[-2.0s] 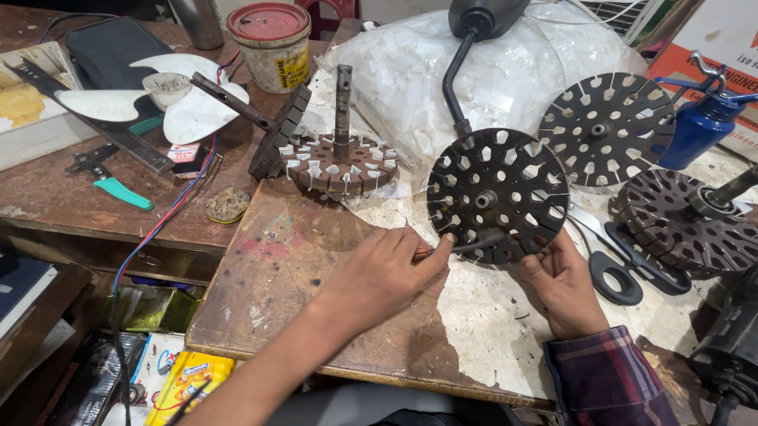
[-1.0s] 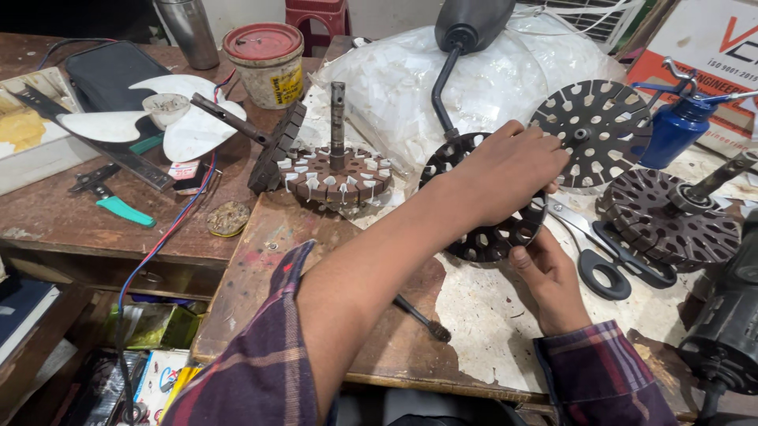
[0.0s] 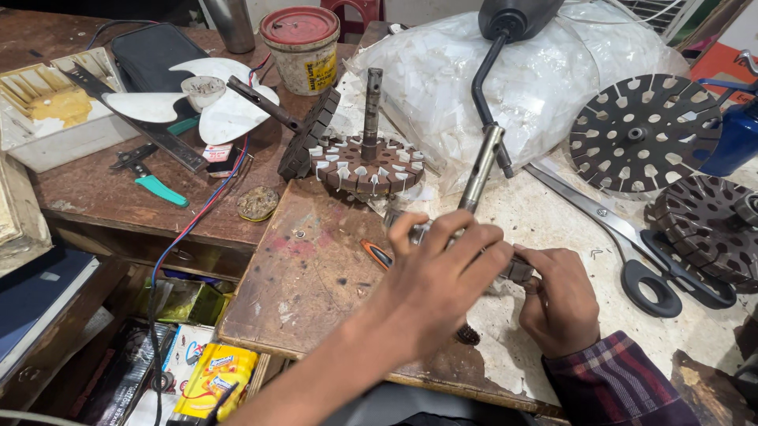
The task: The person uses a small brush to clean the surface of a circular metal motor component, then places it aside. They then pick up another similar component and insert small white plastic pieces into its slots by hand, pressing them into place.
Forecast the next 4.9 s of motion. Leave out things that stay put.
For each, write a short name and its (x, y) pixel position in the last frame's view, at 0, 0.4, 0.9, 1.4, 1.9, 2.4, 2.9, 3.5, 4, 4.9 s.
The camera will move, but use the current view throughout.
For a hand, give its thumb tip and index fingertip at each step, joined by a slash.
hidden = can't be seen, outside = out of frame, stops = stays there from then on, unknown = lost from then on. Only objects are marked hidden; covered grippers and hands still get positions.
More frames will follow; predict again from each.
black slotted stator with steel shaft: (459, 243) (450, 241) (445, 242) (432, 243) (430, 242) (420, 236) (422, 227) (424, 234) (418, 233) (415, 235)
left hand: (471, 271)/(502, 255) (453, 285)/(481, 252) (443, 284)/(475, 255) (415, 287)/(439, 252) (417, 291)/(435, 251) (395, 259)/(412, 226) (406, 239)/(419, 212) (427, 255)/(442, 224) (432, 271)/(447, 230) (426, 278)/(444, 232)
right hand: (536, 278)/(521, 247) (528, 283)/(512, 252) (518, 291)/(504, 255) (473, 285)/(493, 254) (477, 273)/(482, 255) (453, 253)/(458, 231) (464, 249)/(455, 222) (462, 249)/(458, 219) (458, 249)/(457, 227) (461, 254)/(460, 232)

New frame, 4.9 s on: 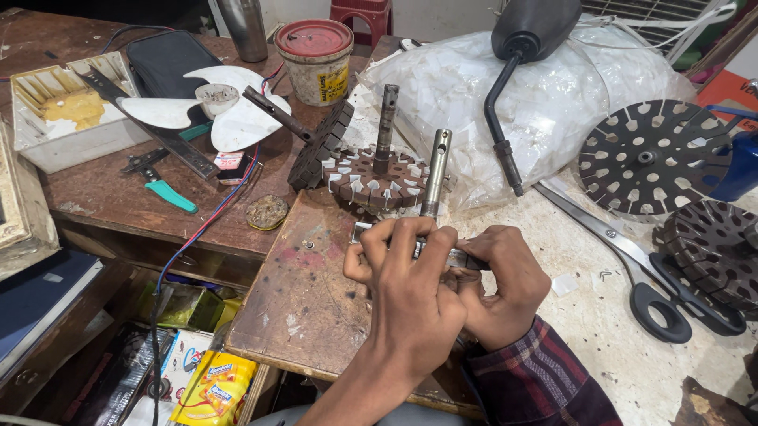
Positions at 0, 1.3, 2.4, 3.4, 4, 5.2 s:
black slotted stator with steel shaft: (423, 248) (497, 216) (570, 222) (603, 214) (613, 212) (613, 212)
brown stator with white slot inserts: (379, 179) (379, 179) (379, 179) (379, 179) (378, 173) (481, 270)
left hand: (432, 292)/(452, 247) (590, 260)/(601, 240) (504, 260)/(490, 206) (456, 224)/(480, 162) (393, 207)/(413, 179) (505, 336)/(531, 306)
right hand: (468, 270)/(467, 247) (541, 265)/(575, 237) (587, 260)/(631, 266) (619, 243)/(631, 241) (589, 246)/(567, 254) (503, 332)/(520, 264)

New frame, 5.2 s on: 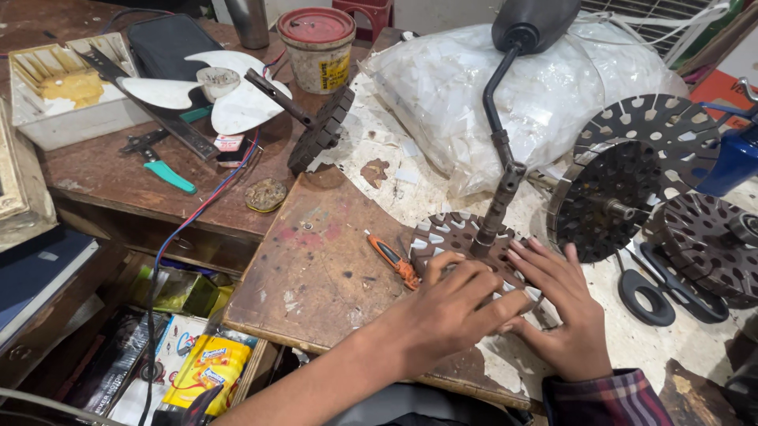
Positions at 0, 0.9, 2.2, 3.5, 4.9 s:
left hand: (498, 324)/(523, 294) (435, 302)/(463, 278) (483, 298)/(478, 268) (464, 308)/(481, 275) (477, 278)/(501, 269)
right hand: (495, 322)/(514, 255) (484, 313)/(500, 270) (503, 293)/(496, 262) (493, 308)/(497, 276) (480, 301)/(508, 260)

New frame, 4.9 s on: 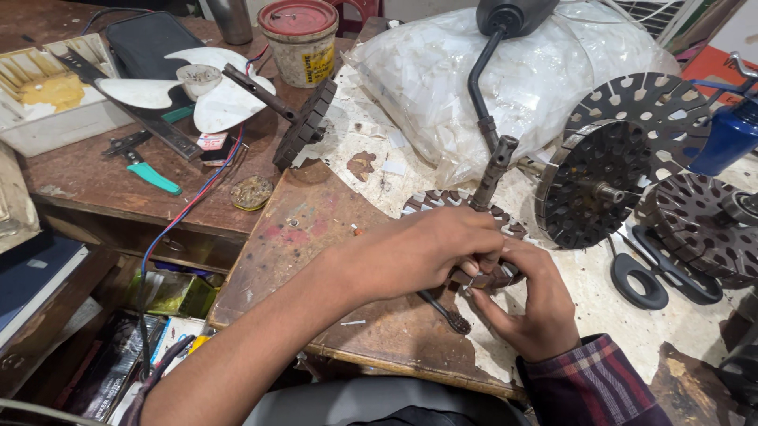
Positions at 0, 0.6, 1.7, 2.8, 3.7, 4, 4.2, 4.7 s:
left hand: (470, 268)/(493, 258) (474, 272)/(493, 259) (464, 277)/(484, 264) (484, 271)/(508, 253) (432, 291)/(466, 259) (375, 270)/(398, 223) (379, 286)/(403, 246) (418, 325)/(416, 268)
right hand: (476, 291)/(502, 249) (475, 288)/(495, 250) (477, 281)/(491, 255) (486, 277)/(496, 259) (473, 292)/(496, 263) (480, 294)/(505, 260) (483, 294)/(512, 259) (487, 290)/(510, 258)

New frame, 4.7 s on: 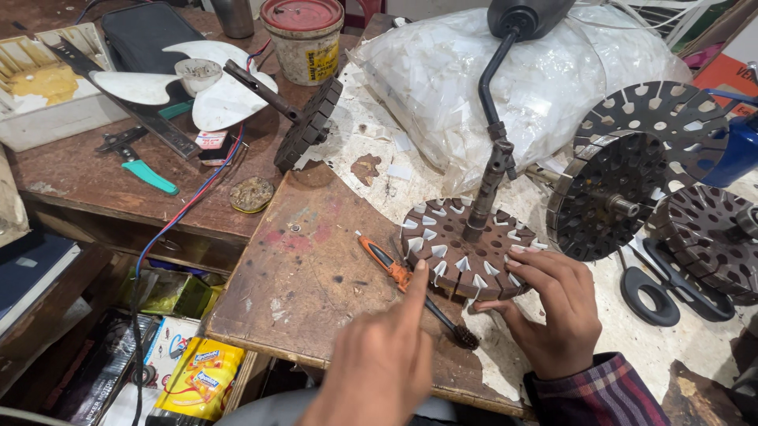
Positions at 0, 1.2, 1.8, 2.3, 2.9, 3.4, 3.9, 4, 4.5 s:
left hand: (419, 331)/(418, 272) (453, 296)/(532, 286) (394, 209)/(442, 139) (387, 205)/(446, 128) (400, 276)/(434, 209) (453, 300)/(461, 263) (466, 315)/(475, 277) (447, 306)/(474, 278) (442, 295)/(475, 281)
right hand: (490, 296)/(514, 264) (487, 291)/(511, 261) (484, 291)/(509, 260) (484, 290)/(508, 258) (486, 288)/(501, 253) (501, 288)/(501, 253) (497, 286)/(494, 255) (492, 285)/(494, 255) (500, 292)/(494, 261)

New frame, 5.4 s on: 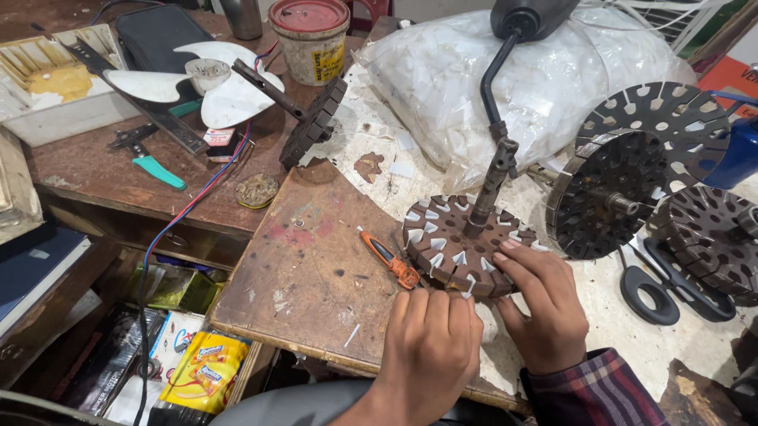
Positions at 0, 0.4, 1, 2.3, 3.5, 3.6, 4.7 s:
small white plastic insert: (469, 288) (456, 281) (463, 282) (433, 271) hidden hidden hidden
left hand: (472, 309)/(459, 324) (449, 319)/(449, 319) (448, 317)/(448, 314) (448, 288)/(422, 294) (441, 228)/(425, 203) (437, 253)/(428, 232) (470, 301)/(453, 261)

